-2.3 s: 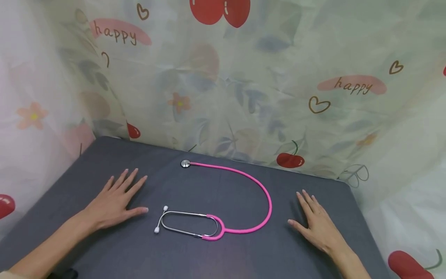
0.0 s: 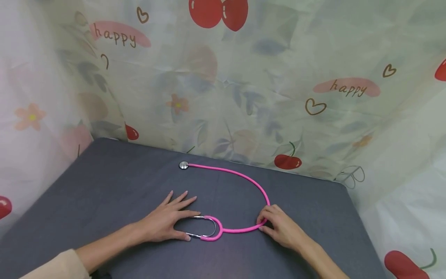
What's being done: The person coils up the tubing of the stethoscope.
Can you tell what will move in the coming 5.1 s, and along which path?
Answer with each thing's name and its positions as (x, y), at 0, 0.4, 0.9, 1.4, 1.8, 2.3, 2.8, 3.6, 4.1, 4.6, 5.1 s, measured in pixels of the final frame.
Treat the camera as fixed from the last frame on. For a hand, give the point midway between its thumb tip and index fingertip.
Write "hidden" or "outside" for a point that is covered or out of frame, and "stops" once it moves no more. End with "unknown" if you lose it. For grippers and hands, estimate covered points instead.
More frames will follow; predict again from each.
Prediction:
pink stethoscope: (222, 228) (220, 216) (219, 208) (219, 208) (220, 209) (227, 217) (228, 215) (221, 215) (218, 216) (211, 210) (208, 190)
left hand: (197, 222) (194, 213) (191, 206) (191, 206) (193, 205) (201, 212) (207, 211) (211, 211) (212, 214) (204, 208) (197, 191)
right hand: (257, 223) (257, 217) (260, 214) (261, 208) (260, 200) (253, 190) (242, 188) (221, 198) (218, 199) (228, 191) (231, 186)

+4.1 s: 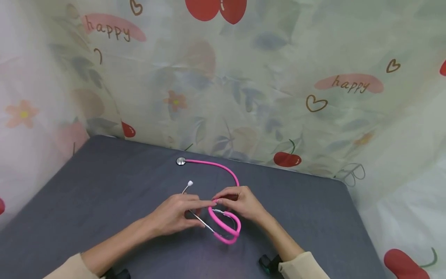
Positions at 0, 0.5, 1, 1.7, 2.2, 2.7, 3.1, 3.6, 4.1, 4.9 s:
pink stethoscope: (216, 215) (209, 209) (206, 189) (199, 174) (201, 172) (203, 177) (205, 184) (209, 197) stops
left hand: (210, 213) (201, 207) (195, 191) (189, 177) (191, 174) (193, 177) (196, 182) (202, 193) (203, 199) (204, 200)
right hand: (216, 198) (227, 190) (230, 185) (227, 187) (228, 191) (222, 198) (217, 197) (219, 191) (217, 189) (224, 174)

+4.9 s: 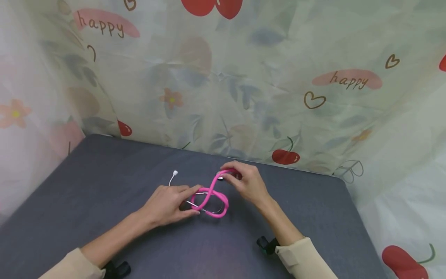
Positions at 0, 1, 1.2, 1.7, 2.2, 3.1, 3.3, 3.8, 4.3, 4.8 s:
pink stethoscope: (208, 198) (209, 200) (209, 200) (208, 201) (204, 197) (200, 181) (199, 176) (198, 175) (197, 181) (197, 185)
left hand: (201, 199) (206, 202) (206, 203) (206, 204) (199, 201) (194, 185) (192, 180) (191, 178) (190, 180) (191, 184)
right hand: (221, 173) (216, 165) (216, 163) (214, 163) (232, 156) (226, 172) (225, 176) (222, 188) (216, 199) (212, 200)

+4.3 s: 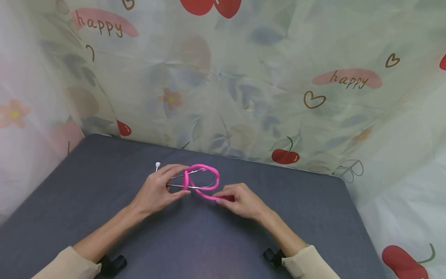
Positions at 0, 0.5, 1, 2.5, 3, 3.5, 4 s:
pink stethoscope: (197, 181) (197, 185) (199, 186) (191, 188) (199, 195) (198, 199) (199, 203)
left hand: (190, 180) (191, 184) (194, 188) (185, 187) (193, 196) (196, 198) (197, 204)
right hand: (215, 199) (211, 200) (208, 196) (221, 196) (220, 178) (213, 180) (209, 181)

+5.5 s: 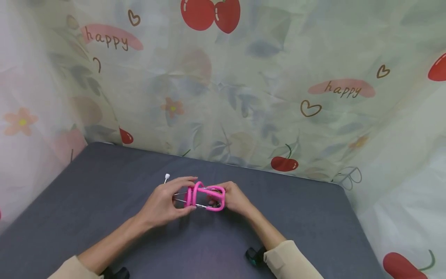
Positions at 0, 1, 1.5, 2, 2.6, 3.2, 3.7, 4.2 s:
pink stethoscope: (199, 195) (196, 188) (194, 181) (194, 180) (195, 182) (198, 187) (199, 190) (200, 192)
left hand: (198, 195) (196, 186) (193, 181) (194, 179) (195, 182) (198, 185) (199, 188) (200, 189)
right hand: (208, 193) (206, 199) (210, 197) (209, 195) (204, 206) (206, 196) (217, 185) (212, 185)

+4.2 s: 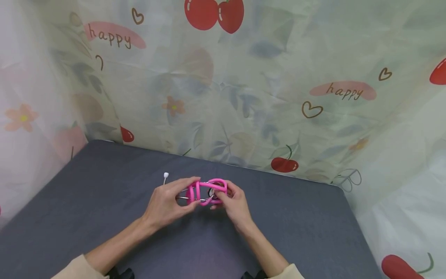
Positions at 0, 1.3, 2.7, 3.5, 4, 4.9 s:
pink stethoscope: (201, 191) (204, 193) (208, 194) stops
right hand: (213, 185) (217, 187) (222, 191) (221, 193) (223, 190) (227, 190)

